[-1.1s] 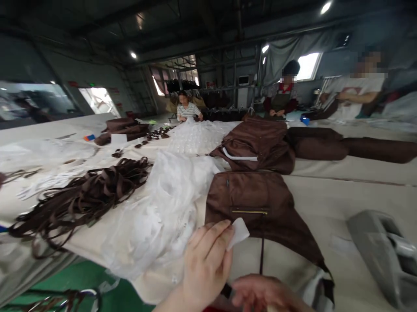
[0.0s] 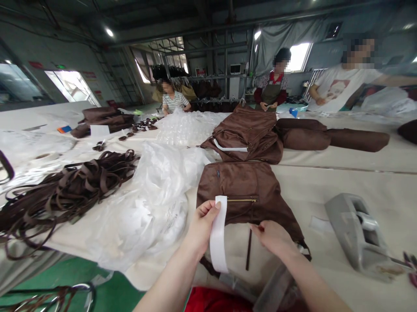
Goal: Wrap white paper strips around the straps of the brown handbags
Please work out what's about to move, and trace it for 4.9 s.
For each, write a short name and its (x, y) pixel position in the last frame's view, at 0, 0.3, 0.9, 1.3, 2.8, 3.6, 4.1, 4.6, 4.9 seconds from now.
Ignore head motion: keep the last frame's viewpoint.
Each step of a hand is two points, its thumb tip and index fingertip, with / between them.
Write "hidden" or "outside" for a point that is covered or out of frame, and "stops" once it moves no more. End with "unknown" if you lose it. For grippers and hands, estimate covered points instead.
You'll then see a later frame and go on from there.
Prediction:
brown handbag with front zipper: (242, 198) (243, 196) (241, 197) (243, 194) (257, 193) (250, 191) (249, 190) stops
long white paper strip: (218, 234) (195, 249) (219, 258) (210, 250) (221, 237) (230, 231) (231, 230) (234, 230) (240, 225)
left hand: (222, 204)/(219, 211) (223, 212)/(220, 218) (242, 241)/(243, 246) (226, 233)/(223, 243) (246, 216)/(238, 225) (252, 208)/(244, 217) (252, 203)/(246, 212) (253, 200)/(251, 205) (251, 202)/(251, 203)
right hand: (252, 224)/(261, 238) (245, 224)/(251, 233) (244, 213)/(243, 216) (245, 213)/(241, 217) (247, 212)/(249, 221) (263, 209)/(259, 196) (260, 210)/(255, 198) (261, 210)/(255, 200) (260, 207)/(254, 201)

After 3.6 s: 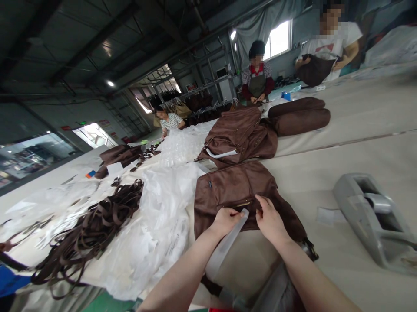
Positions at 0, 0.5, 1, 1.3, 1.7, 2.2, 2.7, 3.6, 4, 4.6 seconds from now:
brown handbag with front zipper: (238, 196) (238, 195) (237, 194) (237, 194) (235, 194) (230, 197) (230, 196) (224, 197) (223, 197) (228, 198)
long white paper strip: (227, 243) (231, 240) (234, 240) (240, 233) (249, 205) (246, 222) (242, 243) (240, 238) (238, 238) (239, 245)
left hand: (245, 213)/(242, 223) (246, 208)/(243, 218) (248, 203)/(249, 208) (247, 205)/(249, 206) (245, 205)/(247, 207) (251, 214)/(252, 206) (248, 202)/(254, 212) (245, 206)/(249, 213) stops
right hand: (259, 211)/(253, 198) (258, 213)/(251, 200) (259, 213)/(251, 202) (258, 209)/(251, 204) (253, 206)/(254, 213) (248, 201)/(254, 210) (247, 203)/(249, 210) outside outside (241, 202)/(244, 209)

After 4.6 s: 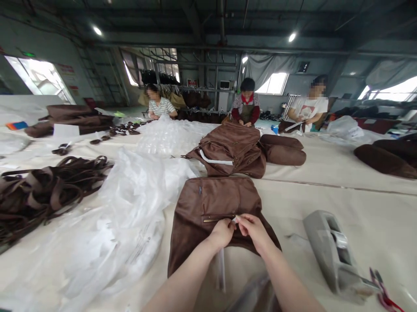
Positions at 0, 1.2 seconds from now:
right hand: (236, 215)/(236, 223) (234, 224)/(236, 231)

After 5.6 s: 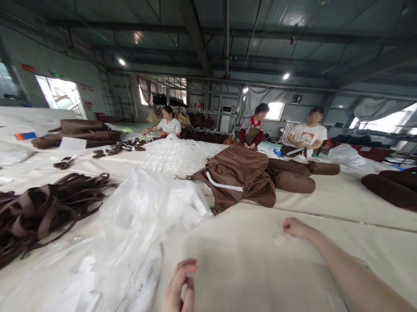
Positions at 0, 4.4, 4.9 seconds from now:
brown handbag with gold tag: (236, 172) (266, 248) (268, 249)
right hand: (282, 231)/(283, 232) (253, 285)/(244, 279) (233, 302)/outside

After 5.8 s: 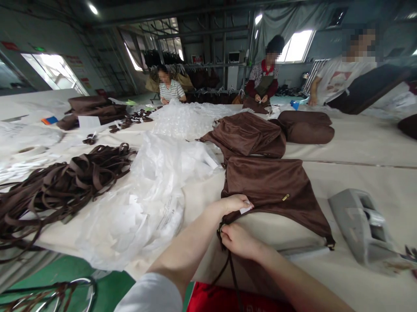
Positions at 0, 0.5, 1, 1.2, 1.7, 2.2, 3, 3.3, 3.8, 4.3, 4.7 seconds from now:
brown handbag with gold tag: (274, 189) (264, 195) (257, 188) (258, 189) (258, 189) (259, 190) (258, 189) (260, 189) (258, 187) stops
small white paper piece: (246, 208) (229, 213) (267, 202) (264, 206) (266, 203) (267, 203) (265, 203) (269, 205) (267, 203) (265, 203) (270, 204)
left hand: (251, 208)/(253, 208) (236, 215)/(238, 213) (271, 202)/(269, 203) (265, 205)/(267, 208) (267, 207)/(269, 212) (267, 204)/(268, 212) (268, 203)/(271, 210) (267, 205)/(270, 209) (267, 207)/(271, 208) (265, 204)/(267, 207) (268, 204)/(272, 202)
right hand: (224, 235)/(226, 242) (222, 256)/(226, 255) (278, 210)/(280, 212) (277, 209)/(275, 210) (273, 208)/(270, 214) (274, 210)/(269, 216) (272, 207)/(272, 215) (272, 207)/(271, 210) (272, 204)/(273, 208) (270, 205)/(270, 210) (271, 202)/(274, 208)

